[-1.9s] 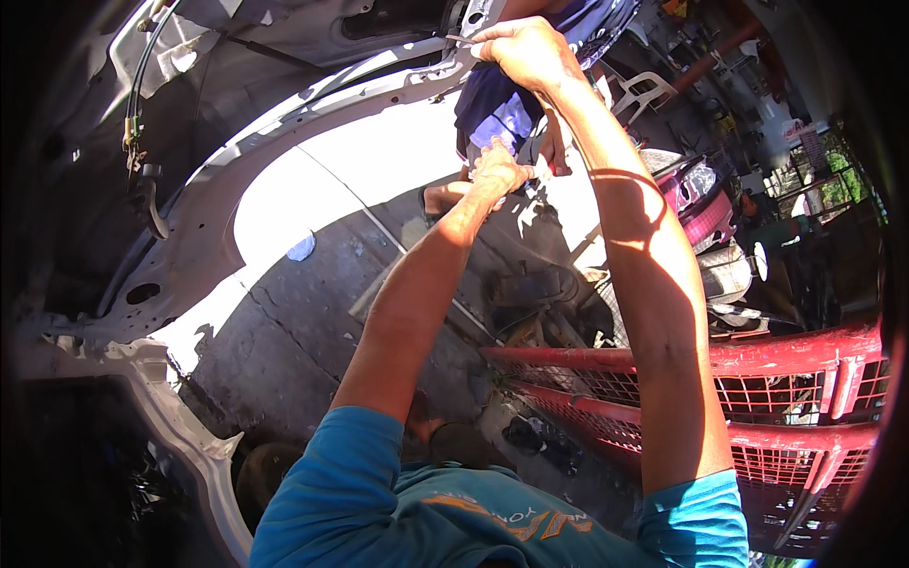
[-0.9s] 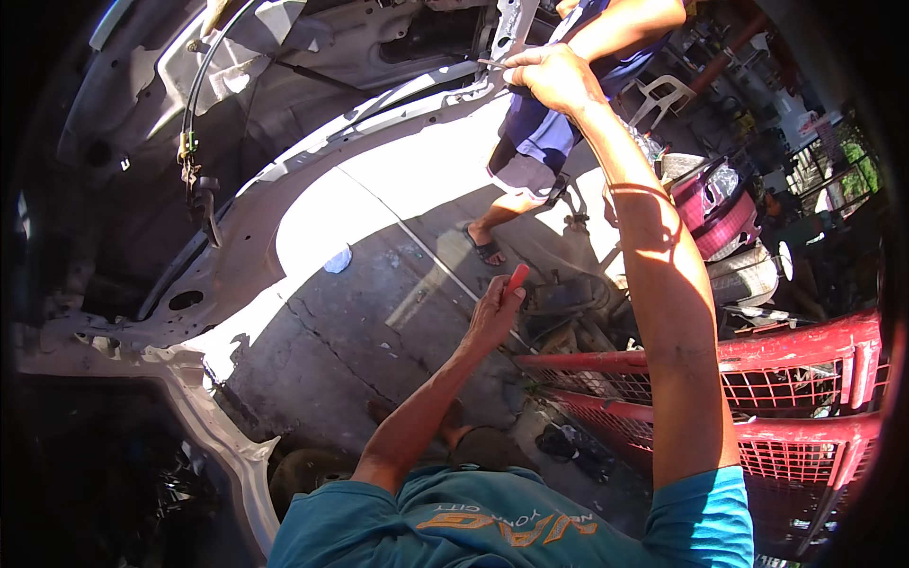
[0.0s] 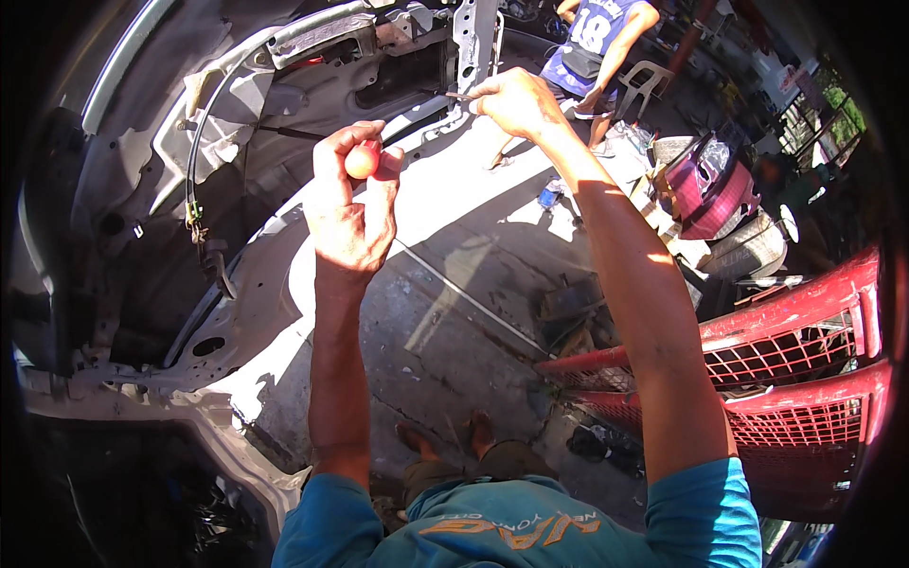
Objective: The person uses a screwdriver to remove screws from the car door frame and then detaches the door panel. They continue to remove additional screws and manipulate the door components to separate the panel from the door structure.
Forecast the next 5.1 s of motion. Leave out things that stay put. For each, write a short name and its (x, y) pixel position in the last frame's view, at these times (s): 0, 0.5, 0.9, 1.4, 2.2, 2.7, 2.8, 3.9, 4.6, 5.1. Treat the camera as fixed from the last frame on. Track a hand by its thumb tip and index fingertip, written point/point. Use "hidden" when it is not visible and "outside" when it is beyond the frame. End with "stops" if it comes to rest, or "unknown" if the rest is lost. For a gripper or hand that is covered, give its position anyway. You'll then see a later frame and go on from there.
red-handled screwdriver: (362, 159) (438, 149) (449, 139) (479, 86) (484, 76) (493, 81) (493, 82) (483, 57) hidden hidden
left hand: (392, 157)/(368, 131) (449, 158)/(445, 143) (446, 143)/(446, 121) (468, 97)/(459, 89) (476, 90)/(458, 79) (487, 92)/(473, 84) (486, 91)/(473, 83) (495, 70)/(487, 59) (482, 34)/(467, 30) (490, 44)/(467, 37)
right hand: (480, 108)/(470, 98) (483, 110)/(478, 98) (483, 110)/(484, 101) (498, 107)/(491, 97) (504, 110)/(495, 95) (507, 109)/(503, 98) (507, 109)/(504, 98) (521, 87)/(519, 89) (505, 79)/(501, 85) (510, 81)/(503, 85)

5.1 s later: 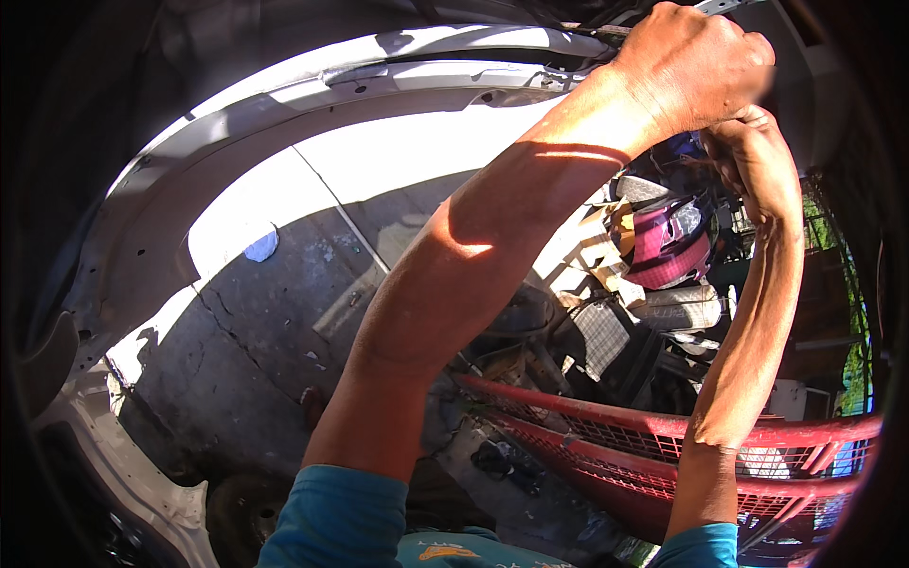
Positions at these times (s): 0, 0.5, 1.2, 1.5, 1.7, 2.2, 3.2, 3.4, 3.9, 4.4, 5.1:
left hand: (752, 83)/(746, 56) (751, 90)/(747, 65) (749, 96)/(743, 62) (751, 99)/(738, 70) (750, 100)/(732, 72) unknown
right hand: (705, 116)/(690, 112) (708, 121)/(689, 111) (706, 120)/(686, 105) (707, 123)/(691, 119) (705, 125)/(701, 130) (711, 117)/(706, 133) (707, 146)/(701, 164) (711, 152)/(703, 164) (725, 124)/(709, 108) (644, 91)/(631, 73) (633, 97)/(622, 80)

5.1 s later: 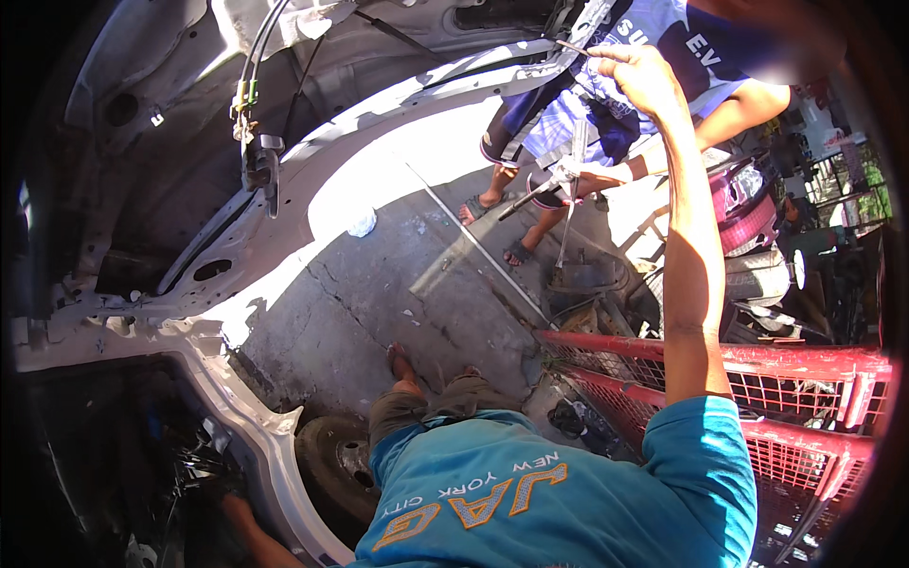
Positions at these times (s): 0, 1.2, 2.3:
dark-handled long screwdriver: (523, 202) (526, 182) (506, 122)
left hand: (234, 492)/(225, 487) (542, 146)/(561, 139) (510, 123)/(511, 135)

